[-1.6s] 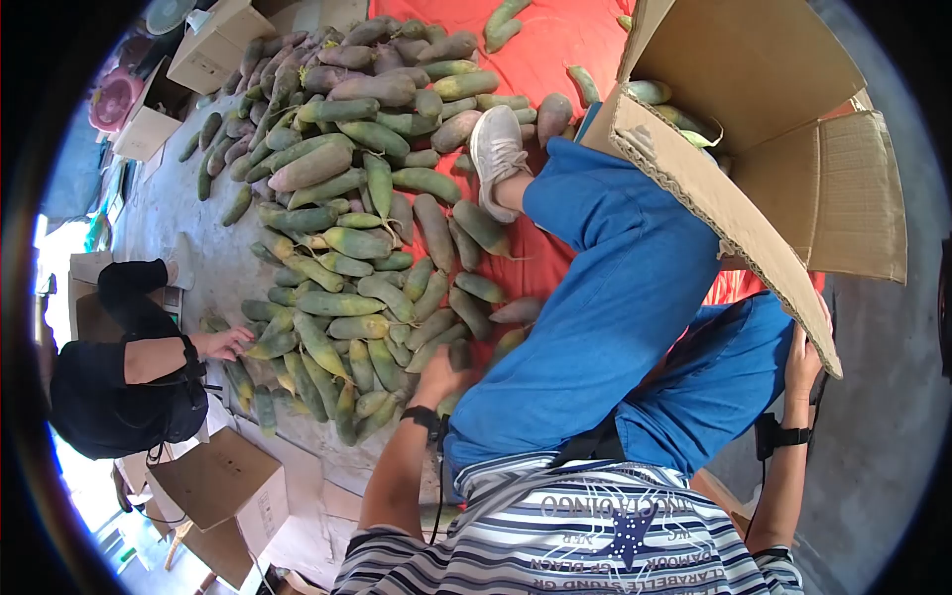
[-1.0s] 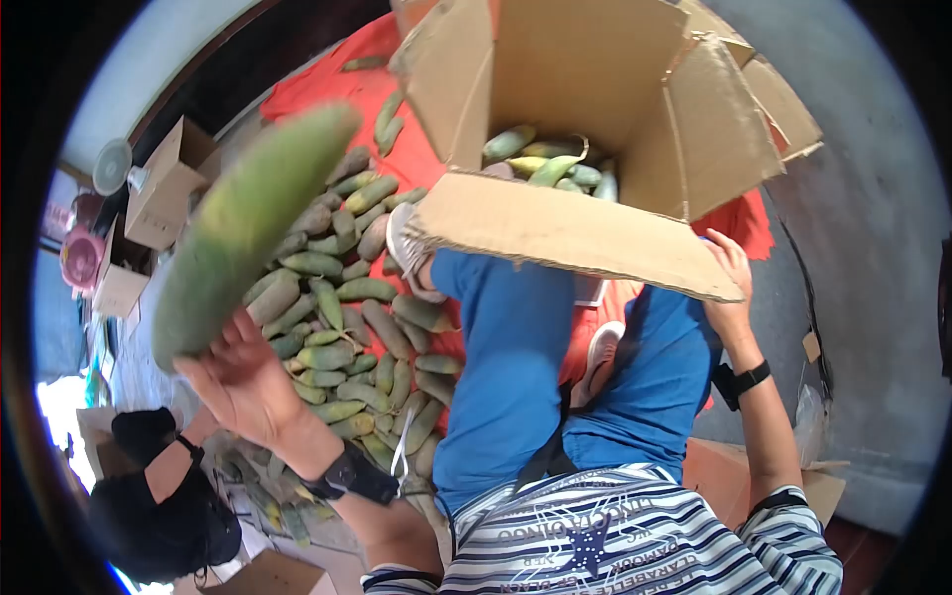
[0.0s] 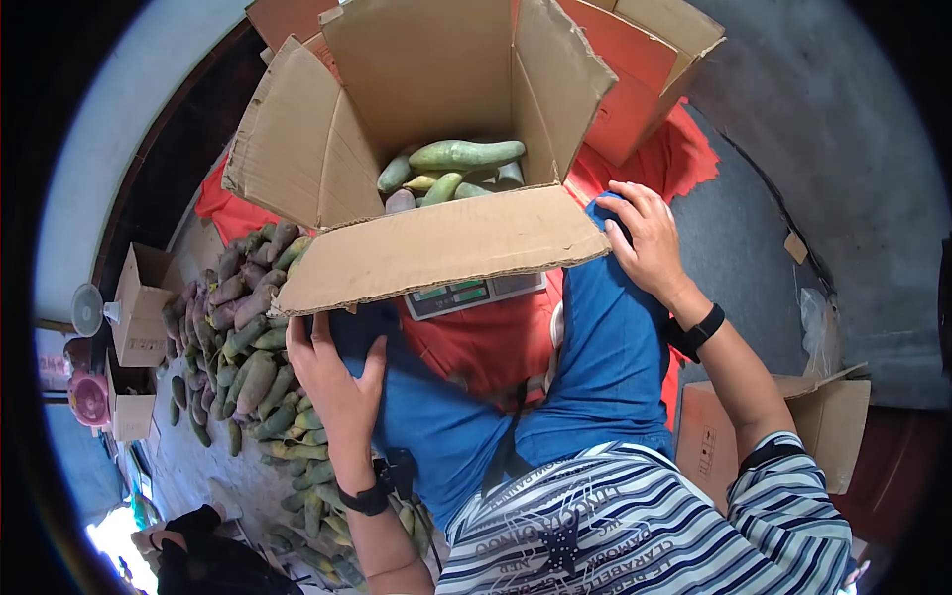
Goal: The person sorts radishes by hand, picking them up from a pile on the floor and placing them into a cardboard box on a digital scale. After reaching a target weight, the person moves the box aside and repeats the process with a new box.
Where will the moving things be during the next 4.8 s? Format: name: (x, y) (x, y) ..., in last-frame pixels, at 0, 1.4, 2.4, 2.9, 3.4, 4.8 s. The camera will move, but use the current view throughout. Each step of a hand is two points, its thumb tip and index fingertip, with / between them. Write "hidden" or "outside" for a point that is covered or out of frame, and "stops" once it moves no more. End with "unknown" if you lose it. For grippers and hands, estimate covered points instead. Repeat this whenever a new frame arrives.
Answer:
open cardboard box: (773, 439) (773, 439) (773, 439) (796, 437) (793, 442) (750, 385)
left hand: (376, 341)/(317, 305) (373, 325)/(327, 286) (402, 313)/(339, 287) (421, 315)/(344, 281) (413, 312)/(343, 277) (231, 247)/(226, 240)
right hand: (612, 224)/(607, 203) (619, 239)/(659, 152) (706, 347)/(705, 341) (706, 383)/(706, 381) (701, 407)/(700, 411) (757, 474)/(731, 467)

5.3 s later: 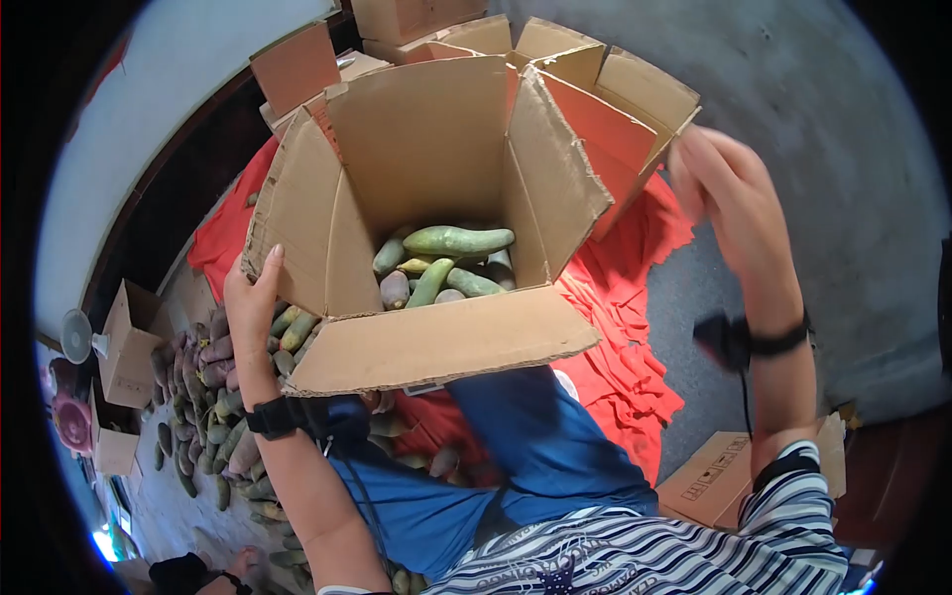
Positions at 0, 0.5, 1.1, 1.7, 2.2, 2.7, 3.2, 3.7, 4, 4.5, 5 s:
open cardboard box: (427, 238) (439, 241) (525, 250) (767, 377) stops
open cardboard box with ragged flaps: (617, 131) (617, 131) (617, 131) (617, 131) (617, 131) (617, 131) (619, 183) (625, 204) (602, 202) (500, 186) (429, 221)
left hand: (277, 247)/(270, 244) (272, 235)/(275, 239) (413, 186)/(401, 214) (759, 308)/(741, 308) (381, 387)/(356, 369) (357, 403)/(331, 385) (364, 398)/(337, 379) (362, 398)/(334, 383) (360, 399)/(333, 386) (370, 393)/(340, 384) (356, 399)/(328, 390)
right hand: (678, 146)/(674, 189) (546, 130)/(567, 150) (706, 218)/(698, 234) (842, 404)/(839, 415) (772, 205)/(772, 193) (626, 129)/(635, 111) (694, 183)/(698, 181) (654, 229)/(672, 226) (696, 177)/(711, 179) (578, 290)/(585, 275) (457, 347)/(477, 341)

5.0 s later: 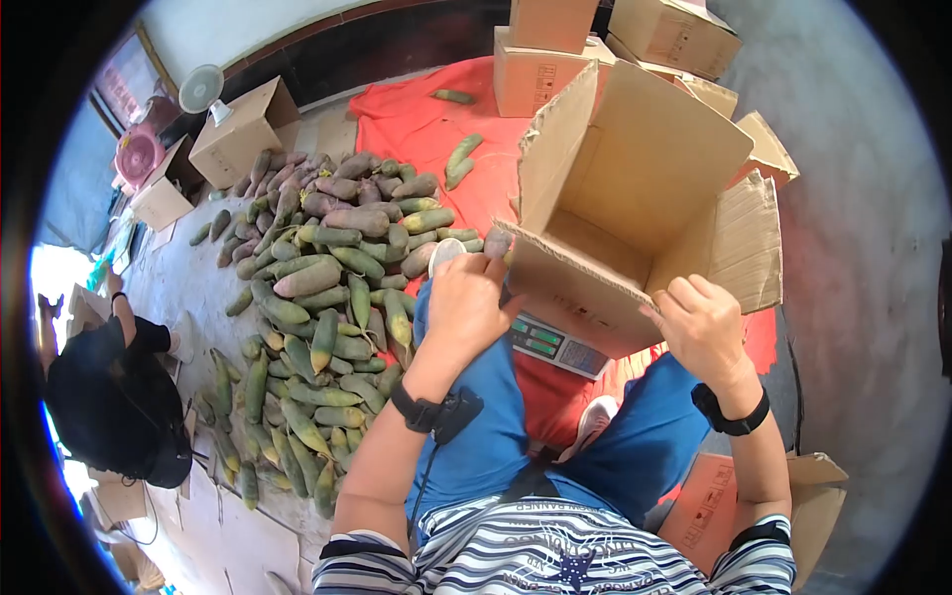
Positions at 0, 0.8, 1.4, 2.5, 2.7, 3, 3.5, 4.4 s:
open cardboard box with ragged flaps: (632, 216) (631, 227) (624, 229) (624, 229) (624, 229) (624, 229) (598, 223) (584, 235)
green radish: hidden (407, 335) (425, 334) (326, 146) (576, 211) (569, 229) stops
left hand: (519, 298)/(501, 275) (497, 291)/(488, 275) (437, 355)/(419, 356) (554, 181)/(542, 127) (626, 230)/(636, 178) (534, 215)/(529, 191) (416, 212)/(415, 207) (424, 322)/(409, 332)
right hand: (653, 310)/(673, 314) (676, 332)/(694, 309) (798, 258)/(780, 240) (779, 237)/(765, 207) (780, 241)/(764, 210) (779, 239)/(762, 208) (770, 230)/(751, 216) (769, 245)/(773, 231)

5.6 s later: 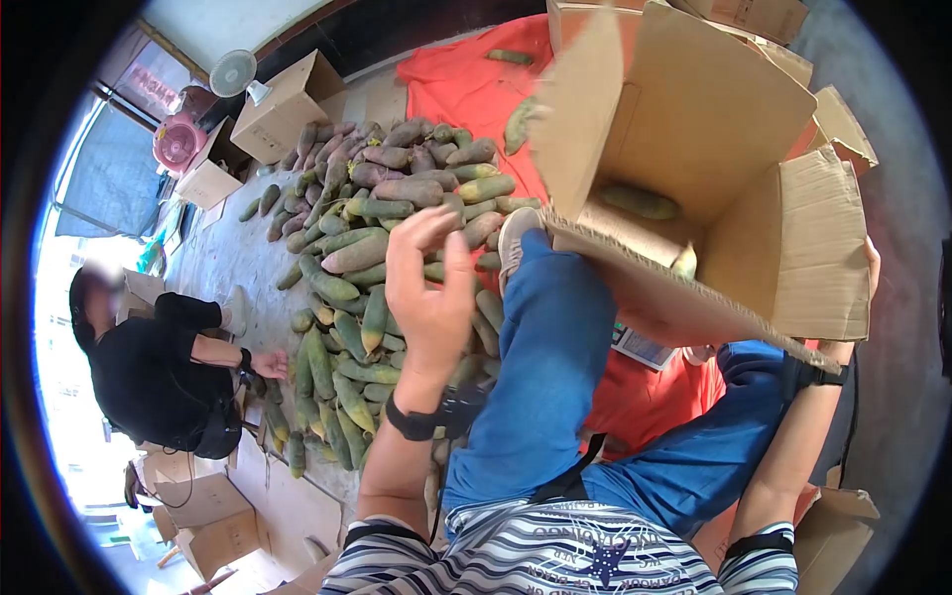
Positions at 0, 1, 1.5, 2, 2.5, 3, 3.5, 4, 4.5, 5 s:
open cardboard box with ragged flaps: (692, 193) (670, 202) (692, 206) (703, 206) (683, 216) stops
dark green radish with yellow tip: (373, 318) (372, 323) (386, 199) (689, 251) stops
long green radish: hidden hidden hidden hidden hidden hidden hidden (410, 399) (316, 199) (702, 226)
left hand: (459, 242)/(451, 223) (396, 332)/(374, 338) (401, 238)/(401, 230) (684, 225)/(687, 171) (662, 239)/(645, 222) (639, 257)/(629, 234) (387, 306)/(374, 295) (426, 407)/(402, 399) (358, 245)/(316, 188) (455, 295)/(439, 282)
right hand: (864, 242)/(844, 225) (869, 266)/(866, 248) (869, 251)/(854, 229) (867, 251)/(847, 223) (857, 251)/(837, 231) (855, 247)/(838, 231) (858, 252)/(840, 234) stops

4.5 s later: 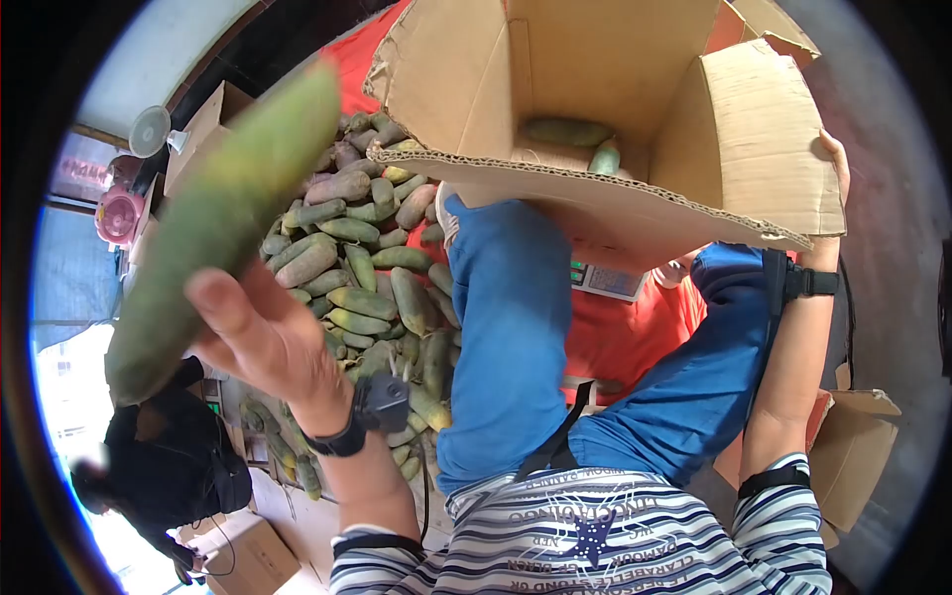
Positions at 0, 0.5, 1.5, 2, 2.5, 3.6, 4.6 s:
open cardboard box with ragged flaps: (602, 126) (602, 126) (582, 149) (605, 127) (617, 132) stops
long green radish: (223, 231) (638, 145) stops
gray-green radish: (412, 300) (412, 300) (410, 297) (287, 202) (670, 189) stops
thick green radish: (371, 374) (371, 374) (371, 374) (371, 374) hidden (379, 363) (574, 37)
left hand: (218, 270)/(187, 229) (385, 280)/(369, 271) (424, 310)/(408, 318) (333, 242)/(316, 227) (378, 152)/(340, 113) (394, 375)/(370, 349) (603, 67)/outside
right hand: (822, 134)/(790, 114) (820, 136)/(795, 121) (826, 138)/(805, 127) (823, 132)/(796, 114) (823, 136)/(799, 119) (827, 142)/(806, 129) (823, 137)/(794, 117)

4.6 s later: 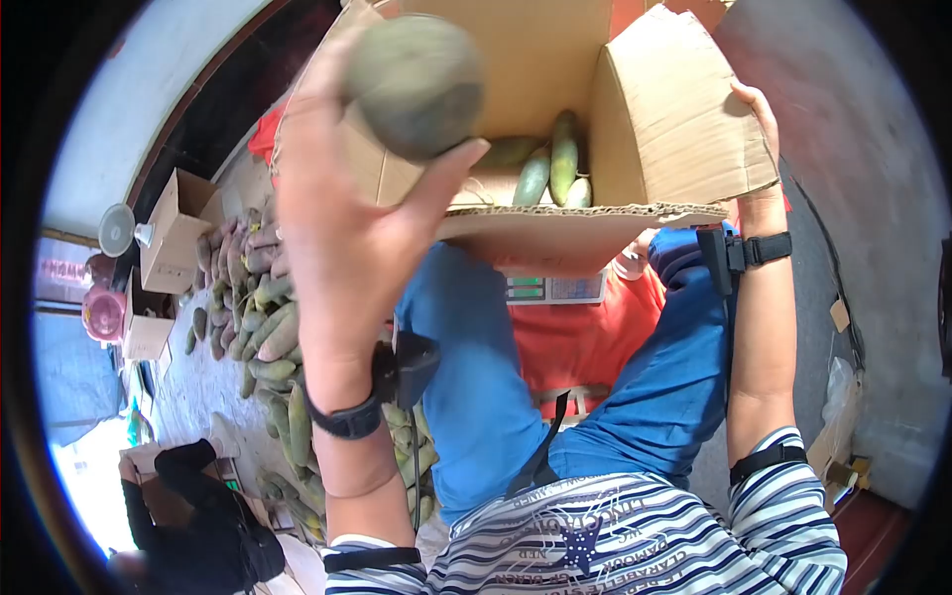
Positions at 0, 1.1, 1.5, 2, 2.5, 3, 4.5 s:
thick green radish: (415, 86) hidden hidden (478, 187) (478, 187) (478, 187) hidden
curved green radish: hidden (421, 391) (399, 362) (187, 135) (520, 172) stops
left hand: (408, 126)/(354, 61) (432, 411)/(409, 401) (412, 378)/(406, 384) (234, 178)/(175, 160) (526, 321)/(515, 276) (518, 317)/(505, 267) (402, 385)/(376, 396)

